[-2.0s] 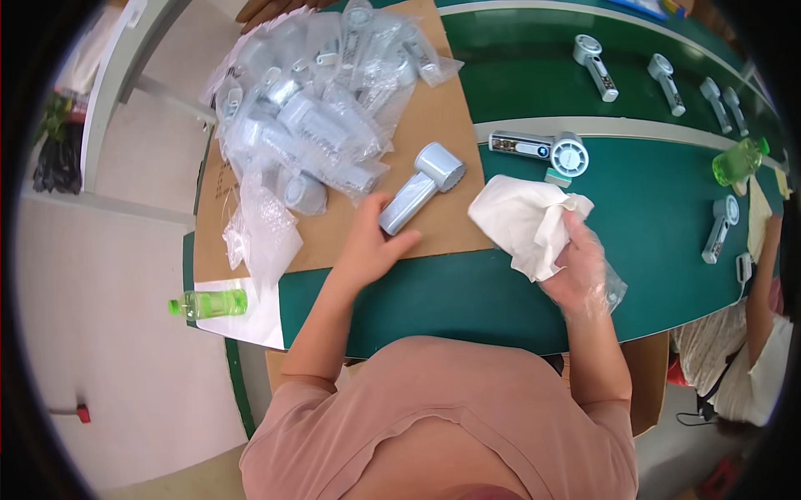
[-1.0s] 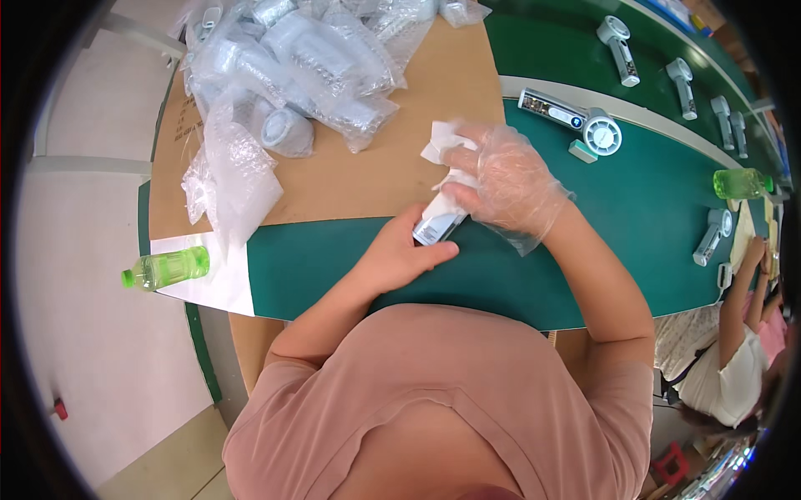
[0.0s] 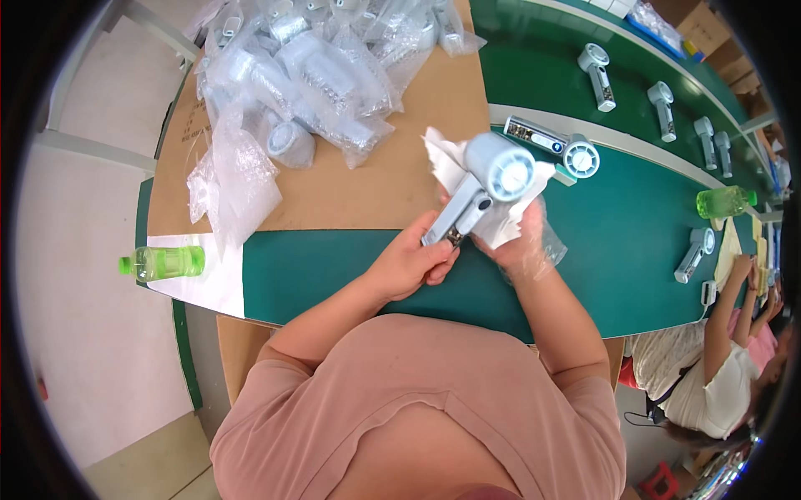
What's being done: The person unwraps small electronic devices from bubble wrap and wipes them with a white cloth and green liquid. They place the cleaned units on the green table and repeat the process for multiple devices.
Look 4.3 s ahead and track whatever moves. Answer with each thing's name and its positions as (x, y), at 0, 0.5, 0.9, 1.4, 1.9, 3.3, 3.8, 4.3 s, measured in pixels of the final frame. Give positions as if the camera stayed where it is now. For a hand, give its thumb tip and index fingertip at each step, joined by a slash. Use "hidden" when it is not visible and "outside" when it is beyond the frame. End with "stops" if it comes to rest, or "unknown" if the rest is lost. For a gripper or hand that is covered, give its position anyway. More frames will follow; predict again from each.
white cloth: (498, 215) (499, 199) (482, 212) (484, 214) (487, 207) (506, 252) (503, 259) (491, 236)
light blue handheld fan: (482, 190) (524, 159) (505, 143) (479, 149) (486, 140) (490, 182) (461, 212) (480, 164)
bubble wrap pouch: (242, 179) (242, 179) (242, 179) (242, 179) (235, 157) (367, 162) (372, 158) (460, 88)
left hand: (450, 246)/(458, 235) (467, 233)/(482, 260) (462, 247)/(484, 232) (242, 200)/(237, 185) (273, 179)/(259, 161) (416, 203)/(413, 198) (432, 174)/(426, 174) (454, 166)/(452, 157)
right hand: (519, 167)/(475, 153) (525, 166)/(497, 154) (478, 189)/(459, 182) (490, 174)/(472, 177) (497, 170)/(479, 171) (506, 224)/(495, 207) (488, 234)/(483, 229) (495, 201)/(491, 213)

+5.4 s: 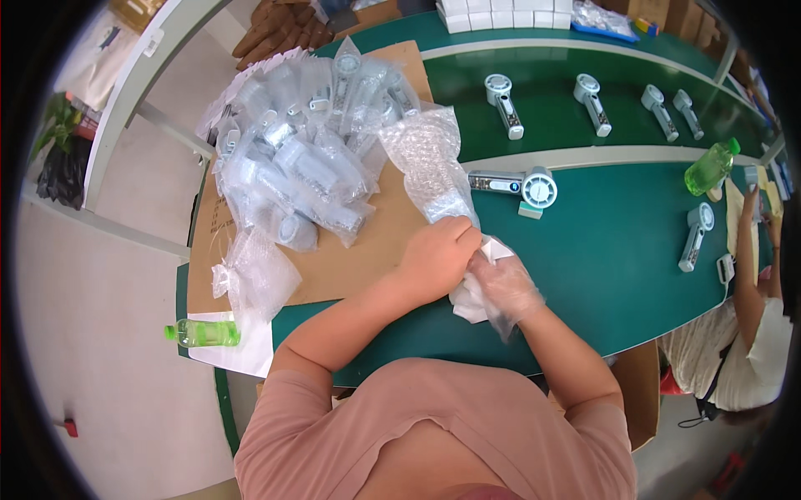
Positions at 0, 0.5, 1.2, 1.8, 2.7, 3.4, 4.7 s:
white cloth: (476, 287) (489, 289) (511, 268) (484, 309) (623, 230) (632, 209) (461, 229)
light blue handheld fan: (453, 217) (459, 225) (447, 224) (448, 266) (420, 20) (401, 52) hidden
bubble wrap pouch: (429, 165) (422, 188) (451, 251) (454, 255) (416, 20) (401, 52) hidden
light blue handheld fan: (504, 104) (504, 104) (504, 104) (504, 104) (504, 104) (484, 90) (381, 236)
left hand: (471, 247)/(467, 242) (456, 233)/(451, 215) (439, 225)/(441, 232) (451, 227)/(448, 243) (376, 11)/(375, 12) (480, 118)/(474, 115) (395, 286)/(382, 257)
right hand: (468, 254)/(474, 247) (479, 256)/(477, 256) (492, 269)/(495, 254) (483, 318)/(471, 291) (641, 202)/(640, 195) (666, 198)/(652, 171) (504, 194)/(478, 188)

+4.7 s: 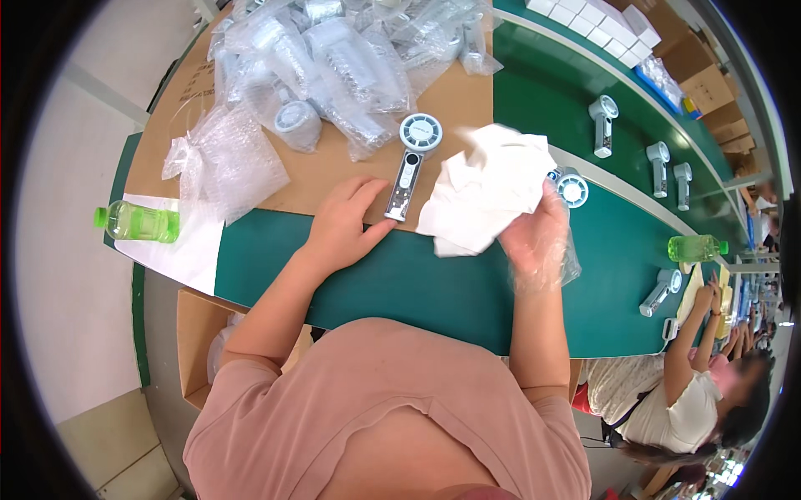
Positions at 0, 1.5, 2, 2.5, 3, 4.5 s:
white cloth: (486, 187) (474, 180) (486, 181) (498, 213) (490, 208) (430, 170)
light blue handheld fan: (412, 162) (441, 165) (441, 165) (441, 165) (441, 165) (405, 205)
green plastic bottle: (140, 222) (430, 241) (428, 250) (422, 241) (134, 221) (142, 233)
left hand: (387, 221)/(385, 185) (441, 209)/(452, 241) (444, 222)/(448, 254) (427, 234)/(450, 215) (142, 209)/(117, 224) (394, 201)/(404, 215)
right hand: (547, 175)/(517, 156) (505, 180)/(490, 165) (498, 186)/(494, 170) (521, 188)/(505, 174) (529, 184)/(511, 169) (429, 186)/(441, 144)

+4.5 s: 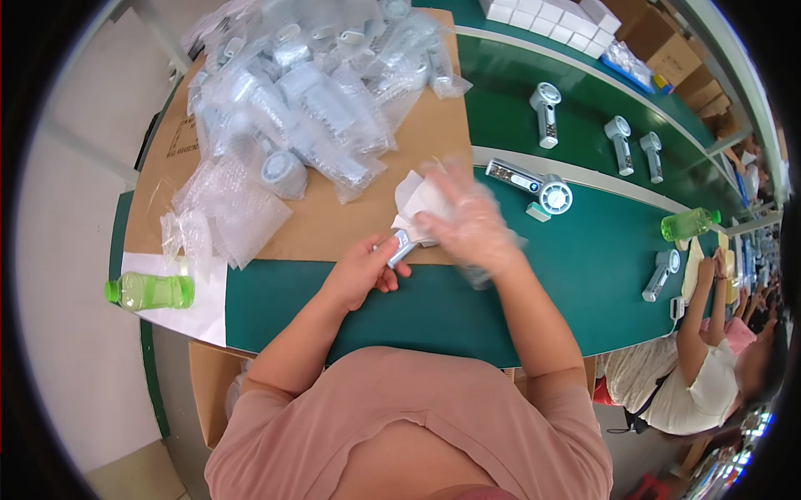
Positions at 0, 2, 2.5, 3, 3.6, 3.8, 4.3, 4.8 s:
white cloth: (423, 204) (486, 241) (475, 253) (464, 271) (451, 256) (468, 261) (451, 255) (446, 262)
light blue handheld fan: (404, 241) (491, 179) (467, 194) (406, 254) (398, 232) (410, 250) (398, 235) (389, 248)
bubble wrap pouch: (238, 210) (235, 200) (322, 195) (317, 207) (310, 214) (316, 209) (307, 222) (305, 217)
left hand: (393, 237)/(404, 249) (271, 231)/(266, 222) (383, 235)/(370, 231) (363, 229)/(367, 240) (355, 219)/(354, 229) (362, 231)/(357, 236) (356, 223)/(357, 229) (369, 216)/(364, 218)
right hand: (424, 219)/(430, 176) (459, 237)/(465, 212) (462, 247)/(457, 221) (445, 279)/(436, 253) (431, 252)/(437, 241) (448, 260)/(449, 246) (432, 260)/(439, 242) (418, 266)/(420, 259)

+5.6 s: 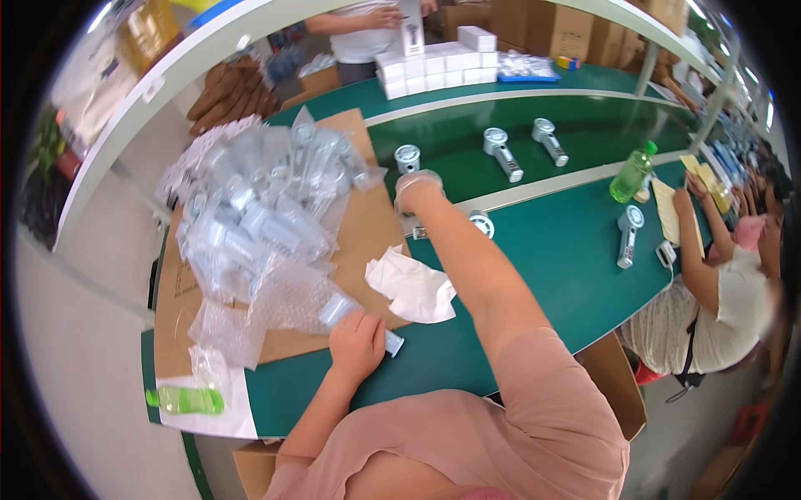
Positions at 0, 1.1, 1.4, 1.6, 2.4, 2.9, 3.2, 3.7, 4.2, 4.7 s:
light blue handheld fan: (354, 321) (361, 321) (364, 327) (364, 327) (373, 299) (390, 278) (388, 280) (390, 285) (372, 310) (219, 177)
bubble wrap pouch: (297, 296) (301, 291) (300, 289) (300, 289) (338, 263) (340, 243) (360, 257) (384, 302) (374, 316) (216, 177)
light blue handheld fan: (408, 166) (590, 207) stops
light blue handheld fan: (502, 152) (501, 151) (555, 199) (567, 237) stops
left hand: (381, 324)/(376, 325) (377, 332)/(376, 329) (336, 356)/(329, 351) (336, 337)/(328, 336) (348, 309)/(319, 291) (390, 298)/(389, 300) (374, 286)/(374, 289) (362, 293)/(366, 313) (340, 294)/(349, 313) (165, 191)/(177, 175)
right hand: (409, 203)/(412, 196) (504, 175)/(496, 165) (573, 240)/(561, 221) (580, 265)/(572, 248) (393, 314)/(375, 290) (407, 288)/(396, 264) (408, 282)/(393, 266) (414, 289)/(406, 282) (406, 294)/(391, 271) (465, 252)/(461, 236)

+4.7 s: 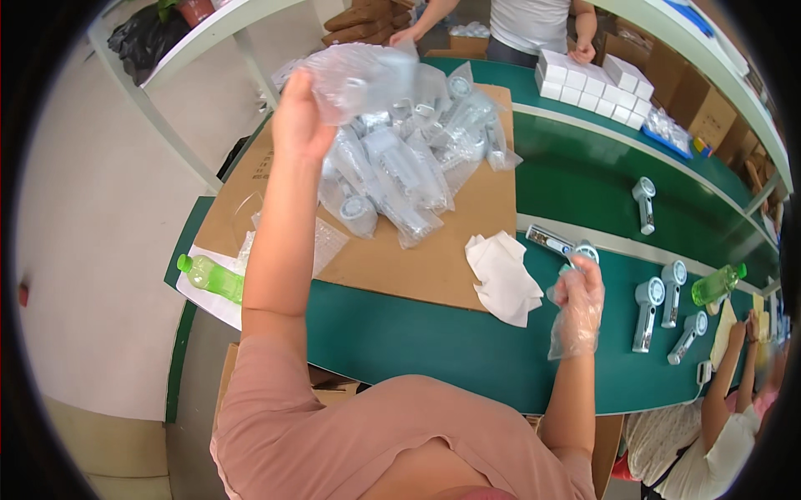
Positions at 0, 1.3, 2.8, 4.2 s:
white cloth: (503, 278) (499, 284) (491, 303) (477, 271)
left hand: (307, 68)/(327, 59) (464, 270)/(464, 263) (485, 306)/(487, 288) (451, 233)/(469, 228)
right hand: (569, 272)/(572, 256) (506, 240)/(494, 224) (500, 299)/(504, 304) (530, 308)/(517, 318)

